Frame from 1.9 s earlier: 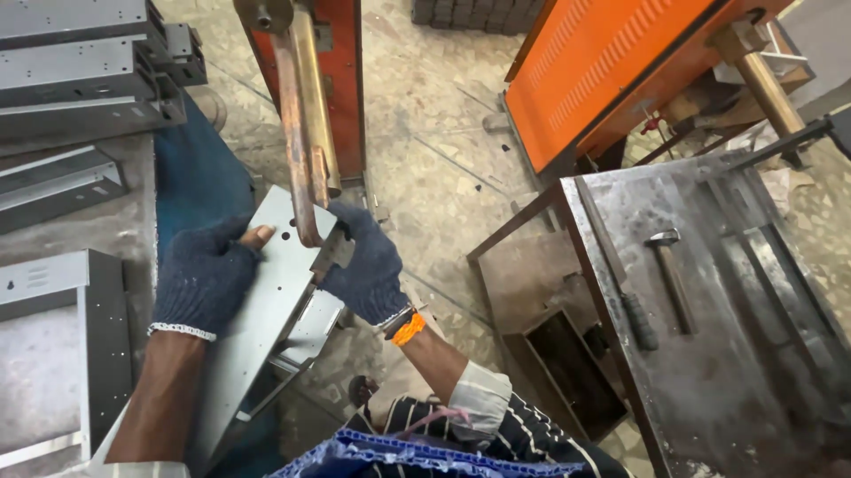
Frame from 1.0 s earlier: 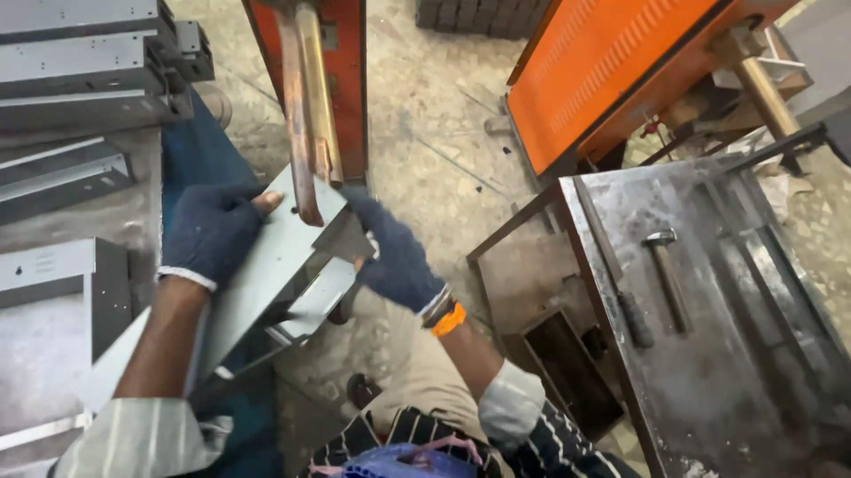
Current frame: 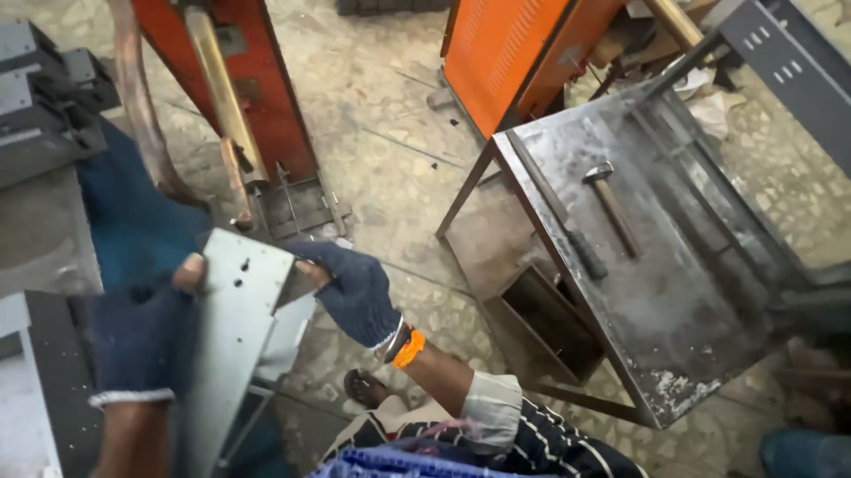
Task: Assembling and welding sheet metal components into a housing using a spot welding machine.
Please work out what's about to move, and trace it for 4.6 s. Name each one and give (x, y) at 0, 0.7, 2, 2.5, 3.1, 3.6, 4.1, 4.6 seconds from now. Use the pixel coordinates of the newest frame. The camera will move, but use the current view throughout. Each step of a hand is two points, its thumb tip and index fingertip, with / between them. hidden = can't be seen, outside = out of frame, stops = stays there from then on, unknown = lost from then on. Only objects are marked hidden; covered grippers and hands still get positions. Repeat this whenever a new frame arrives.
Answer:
grey sheet metal housing frame: (237, 352) (402, 354) (686, 209) (716, 175) (723, 167) (732, 172) (734, 181) (734, 181)
small flat metal strip: (298, 283) (472, 280) (542, 102) (604, 115) (618, 120) (618, 128) (567, 119) (539, 149)
left hand: (203, 265)/(193, 284) (457, 288)/(448, 262) (537, 113)/(540, 125) (601, 127)/(597, 143) (614, 132)/(611, 148) (620, 142)/(618, 154) (571, 139)/(574, 136) (547, 149)/(536, 169)
right hand: (306, 263)/(293, 247) (500, 281)/(503, 275) (707, 138)/(744, 159) (703, 122)/(721, 120) (713, 127)/(737, 107) (732, 126)/(751, 103) (631, 126)/(648, 99) (550, 144)/(534, 154)

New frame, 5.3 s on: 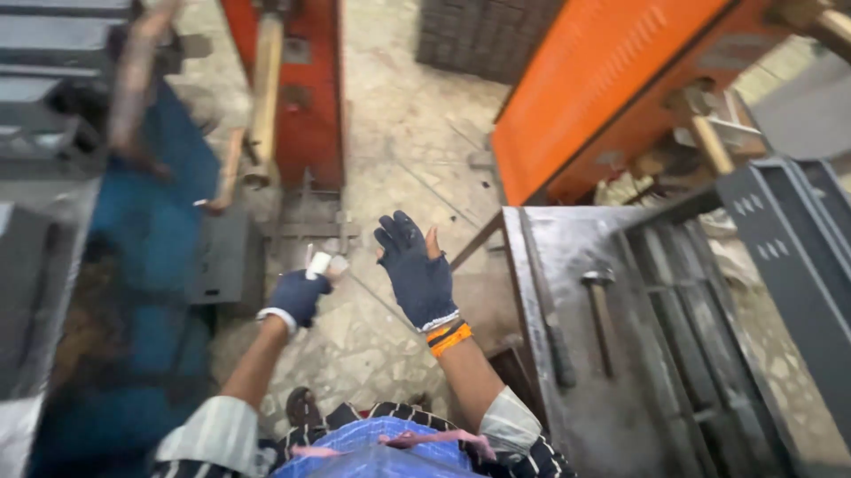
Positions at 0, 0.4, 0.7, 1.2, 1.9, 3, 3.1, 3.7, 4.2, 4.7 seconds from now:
grey sheet metal housing frame: (20, 292) outside outside outside (112, 358) (106, 332) (109, 324) outside outside outside
small flat metal strip: (319, 266) (30, 281) (78, 281) (169, 280) (351, 278) (245, 317) (233, 316) (240, 307) (147, 209) hidden
left hand: (329, 281)/(324, 291) (264, 363)/(269, 375) (209, 361)/(204, 371) (168, 324)/(158, 332) (366, 294)/(361, 314) (257, 322)/(288, 340) (244, 320)/(275, 344) (237, 315)/(258, 347) (136, 223)/(150, 212) (161, 198)/(177, 178)
right hand: (441, 228)/(397, 212) (290, 275)/(262, 272) (245, 289)/(225, 288) (232, 295)/(230, 290) (388, 265)/(370, 270) (263, 260)/(250, 245) (258, 259)/(253, 243) (221, 303)/(240, 213) (210, 302)/(227, 208) (207, 294)/(225, 205)

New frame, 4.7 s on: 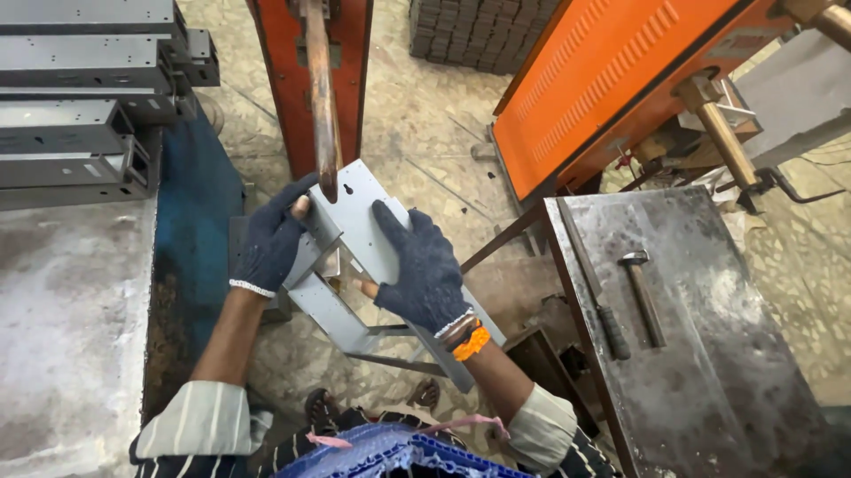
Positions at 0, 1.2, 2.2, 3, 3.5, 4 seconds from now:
left hand: (308, 200)/(316, 180) (328, 203)/(317, 180) (333, 209)/(318, 188) (318, 189)/(313, 164) (318, 184)/(299, 156) (322, 209)/(325, 175)
right hand: (363, 291)/(381, 205) (357, 274)/(370, 187) (354, 274)/(366, 187) (357, 273)/(367, 185) (356, 271)/(372, 183) (352, 268)/(372, 180)

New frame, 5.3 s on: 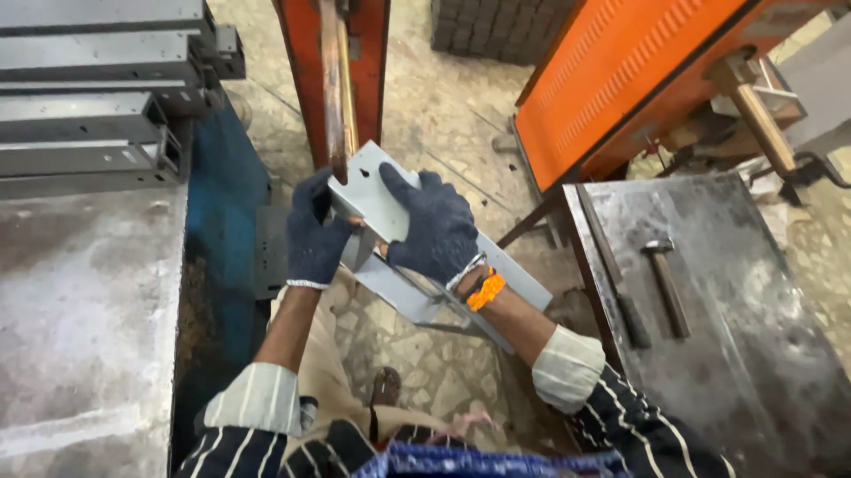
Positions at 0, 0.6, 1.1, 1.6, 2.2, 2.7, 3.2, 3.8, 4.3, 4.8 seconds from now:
left hand: (366, 218)/(329, 171) (365, 223)/(334, 170) (373, 229)/(341, 159) (374, 225)/(340, 170) (373, 209)/(339, 170) (379, 212)/(338, 178) stops

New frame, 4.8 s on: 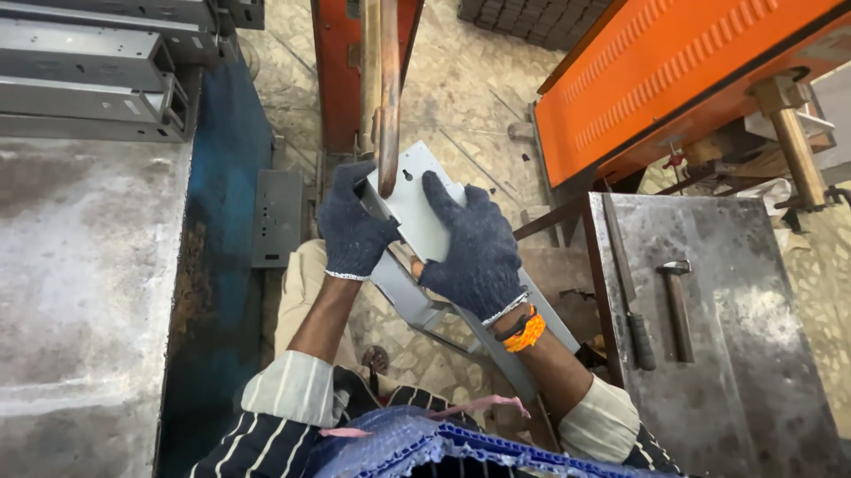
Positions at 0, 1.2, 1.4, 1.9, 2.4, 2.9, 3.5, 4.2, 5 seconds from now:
grey sheet metal housing frame: (449, 272) (448, 259) (452, 264) (454, 260) (469, 243) (479, 242) (437, 256) (453, 251) (390, 249)
small flat metal strip: (376, 204) (370, 194) (374, 199) (375, 199) (390, 206) (391, 214) (360, 194) hidden hidden
hammer with wooden handle: (679, 308) (679, 308) (679, 308) (679, 308) (679, 308) (679, 308) (679, 308) (679, 308) (669, 282)
left hand: (412, 213)/(371, 167) (404, 199)/(368, 158) (407, 206)/(368, 163) (409, 212)/(369, 164) (419, 218)/(370, 171) (424, 226)/(374, 180) (394, 211)/(356, 160) (444, 204)/(411, 160) (423, 215)/(402, 183)
right hand: (418, 267)/(431, 175) (408, 252)/(427, 163) (414, 254)/(431, 164) (416, 255)/(431, 168) (436, 243)/(433, 163) (442, 249)/(432, 165) (393, 242)/(431, 154) (609, 259)/(617, 254) (654, 306)/(673, 302)

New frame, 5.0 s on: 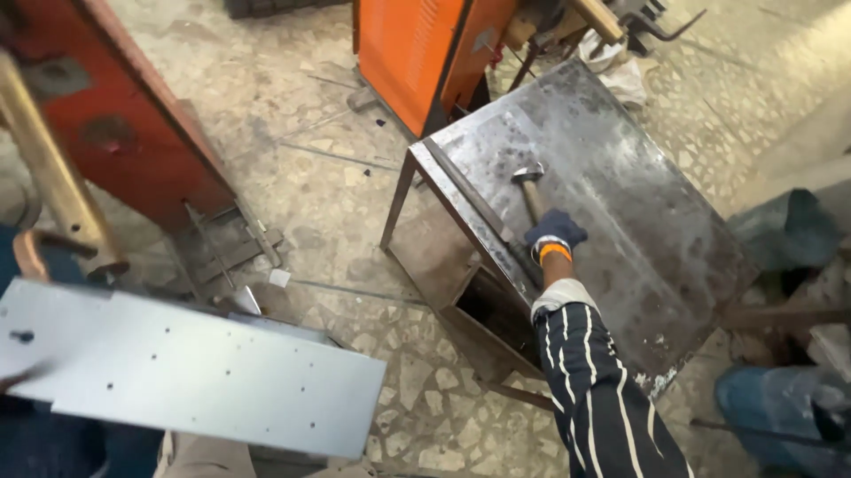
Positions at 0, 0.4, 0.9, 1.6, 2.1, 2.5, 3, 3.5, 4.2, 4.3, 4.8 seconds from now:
grey sheet metal housing frame: (186, 372) (200, 347) (237, 357) (206, 416) (172, 386) (167, 393) (170, 403) (180, 394) (175, 384) (184, 381) (195, 382)
hammer with wooden handle: (535, 203) (529, 157) (338, 229) outside outside outside outside outside outside (81, 474) outside
left hand: (212, 307)/(156, 293) (205, 307)/(137, 296) (171, 330)/(92, 326) (85, 384)/outside (60, 398)/(3, 360) (62, 399)/outside (90, 396)/outside (109, 396)/outside (107, 389)/(4, 360) (99, 382)/(15, 357) (98, 387)/(8, 363)
right hand: (533, 233)/(549, 218) (524, 187)/(528, 187) (344, 236)/(343, 231) outside/(60, 451) outside outside (122, 470)/(76, 445) outside/(54, 477) (116, 469)/(60, 462) (137, 441)/(101, 422) outside/(65, 462)

